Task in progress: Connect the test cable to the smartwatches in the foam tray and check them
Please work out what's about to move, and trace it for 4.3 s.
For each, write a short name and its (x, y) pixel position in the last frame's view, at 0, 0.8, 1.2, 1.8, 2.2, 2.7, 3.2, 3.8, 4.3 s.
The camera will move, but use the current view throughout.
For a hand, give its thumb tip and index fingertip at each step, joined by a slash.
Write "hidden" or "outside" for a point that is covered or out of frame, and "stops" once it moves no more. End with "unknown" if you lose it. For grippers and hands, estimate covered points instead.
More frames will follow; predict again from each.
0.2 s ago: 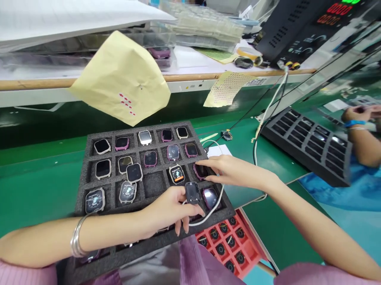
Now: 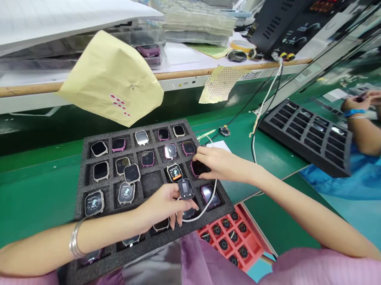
white test cable with black dock: (186, 188) (179, 196) (180, 202) (182, 203) (183, 197) (188, 201) (192, 212) (178, 219) (176, 219)
purple smartwatch: (198, 167) (183, 190) (183, 195) (184, 196) (192, 188) (182, 150) stops
purple smartwatch: (210, 196) (210, 196) (210, 196) (210, 196) (210, 196) (210, 196) (208, 196) (185, 214) (174, 210)
left hand: (196, 206)/(197, 204) (195, 198)/(188, 202) (194, 203)/(183, 208) (194, 204)/(183, 212) (202, 217)/(192, 211) (204, 230)/(197, 216) (207, 234)/(205, 229) (197, 244)/(194, 229) (185, 218)/(186, 230)
right hand: (202, 174)/(196, 164) (186, 200)/(178, 184) (183, 206)/(178, 186) (186, 212)/(179, 184) (193, 199)/(187, 175) (206, 181)/(201, 176) (211, 203)/(208, 189) (187, 224)/(185, 203) (195, 261)/(193, 247)

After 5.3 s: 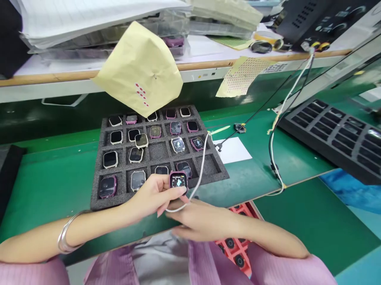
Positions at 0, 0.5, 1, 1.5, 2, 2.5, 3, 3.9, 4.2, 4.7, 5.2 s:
white test cable with black dock: (179, 191) (191, 192) (201, 211) (172, 183) (161, 178) (160, 182) (162, 186) (165, 182) (147, 179) (138, 178) (133, 181)
purple smartwatch: (179, 181) (201, 180) (204, 162) stops
purple smartwatch: (185, 169) (185, 169) (185, 169) (182, 167) (164, 175) (157, 175) (157, 179) (175, 162) (175, 166) hidden hidden
silver smartwatch: (161, 171) (161, 171) (161, 171) (161, 171) (161, 171) (161, 171) (161, 171) (161, 171) (161, 171) (161, 177) (136, 173)
left hand: (188, 185)/(182, 198) (207, 212)/(201, 207) (212, 237)/(211, 229) (183, 194)/(184, 191) (176, 195)/(176, 181) (171, 182)/(165, 186) (169, 188)/(165, 188) (171, 191)/(173, 198) (153, 187)/(157, 196) (141, 183)/(145, 190) (143, 185)/(145, 179)
right hand: (171, 230)/(172, 224) (195, 192)/(187, 169) (208, 180)/(203, 161) (187, 174)/(187, 164) (172, 182)/(168, 170) (169, 183)/(157, 168) (167, 189)/(158, 170) (181, 172)/(176, 158) (179, 173)/(172, 161) (161, 183)/(163, 171) (144, 179)/(130, 165)

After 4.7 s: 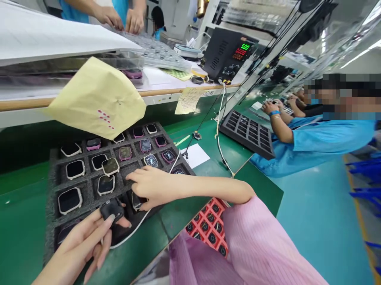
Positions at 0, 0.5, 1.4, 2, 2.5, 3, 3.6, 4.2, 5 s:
white test cable with black dock: (111, 211) (106, 216) (106, 221) (110, 222) (112, 227) (125, 228) (80, 228) (90, 230) (90, 229)
silver smartwatch: (138, 199) (107, 207) (100, 213) (99, 217) (101, 221) (119, 193) (109, 201) (98, 212) (98, 212)
left hand: (118, 215)/(123, 221) (121, 217)/(121, 209) (113, 210)/(110, 220) (116, 214)/(115, 220) (118, 217)/(118, 222) (138, 251)/(136, 236) (95, 255)/(103, 230) (103, 230)/(106, 222) (97, 217)/(103, 222)
right hand: (140, 206)/(138, 192) (119, 209)/(100, 199) (110, 216)/(93, 203) (105, 228)/(96, 207) (106, 231)/(98, 210) (125, 204)/(116, 188) (111, 214)/(111, 201) (100, 219)/(84, 212) (95, 220)/(78, 212)

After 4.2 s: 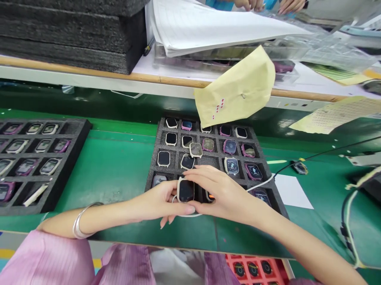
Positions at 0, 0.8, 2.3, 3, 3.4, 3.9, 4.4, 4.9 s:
white test cable with black dock: (182, 199) (182, 198) (184, 203) (198, 199) (191, 193) (184, 191) (181, 194) (179, 196)
purple smartwatch: (159, 181) (159, 181) (159, 181) (159, 181) (162, 178) (187, 190) (179, 187) (179, 186)
left hand: (196, 208)/(191, 200) (193, 195)/(189, 199) (198, 206)/(190, 205) (184, 210)/(197, 216) (191, 218)/(194, 213) (191, 196)/(189, 198) (190, 195)/(187, 195) (191, 189)/(188, 195)
right hand: (191, 197)/(185, 183) (188, 194)/(181, 181) (186, 206)/(187, 188) (167, 179)/(167, 175) (170, 173)/(166, 173) (197, 193)/(190, 176) (187, 194)/(179, 180) (183, 196)/(179, 175)

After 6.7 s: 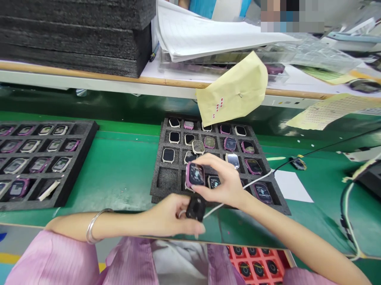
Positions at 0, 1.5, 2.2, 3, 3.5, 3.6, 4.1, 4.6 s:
white test cable with black dock: (196, 207) (306, 237) stops
purple smartwatch: (195, 175) (171, 181) stops
silver smartwatch: (198, 147) (198, 147) (198, 147) (202, 161) (209, 182) (210, 187) (199, 176) (200, 175)
light green pen: (276, 158) (276, 158) (276, 158) (276, 158) (276, 158) (276, 158) (273, 162) (333, 158)
small red and white sticker: hidden (232, 116) (232, 119) (219, 155) (213, 163) (212, 165) (207, 172) (204, 169)
left hand: (208, 232)/(200, 223) (237, 129)/(232, 121) (237, 126)/(231, 121) (208, 170)/(208, 156) (213, 193)/(214, 172) (213, 195)/(218, 176) (197, 182)/(215, 170) (208, 181)/(209, 165)
right hand: (187, 183)/(189, 167) (234, 126)/(227, 122) (239, 118)/(234, 123) (221, 156)/(220, 154) (212, 171)/(213, 170) (213, 175)/(212, 165) (274, 152)/(274, 149) (307, 138)/(278, 146)

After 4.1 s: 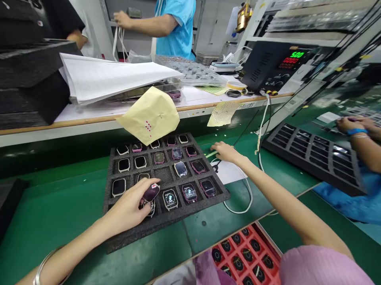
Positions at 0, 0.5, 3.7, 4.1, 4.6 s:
silver smartwatch: (151, 207) (151, 207) (151, 207) (143, 203) (142, 189)
purple smartwatch: (120, 212) (120, 212) (120, 212) (122, 210) (112, 200)
light green pen: (212, 154) (226, 143) (207, 151) stops
left hand: (147, 201)/(160, 182) (158, 195)/(156, 179) (22, 114)/(30, 117) (121, 204)/(117, 206) (119, 193)/(123, 194)
right hand: (207, 147)/(207, 144) (206, 135)/(198, 145) unknown

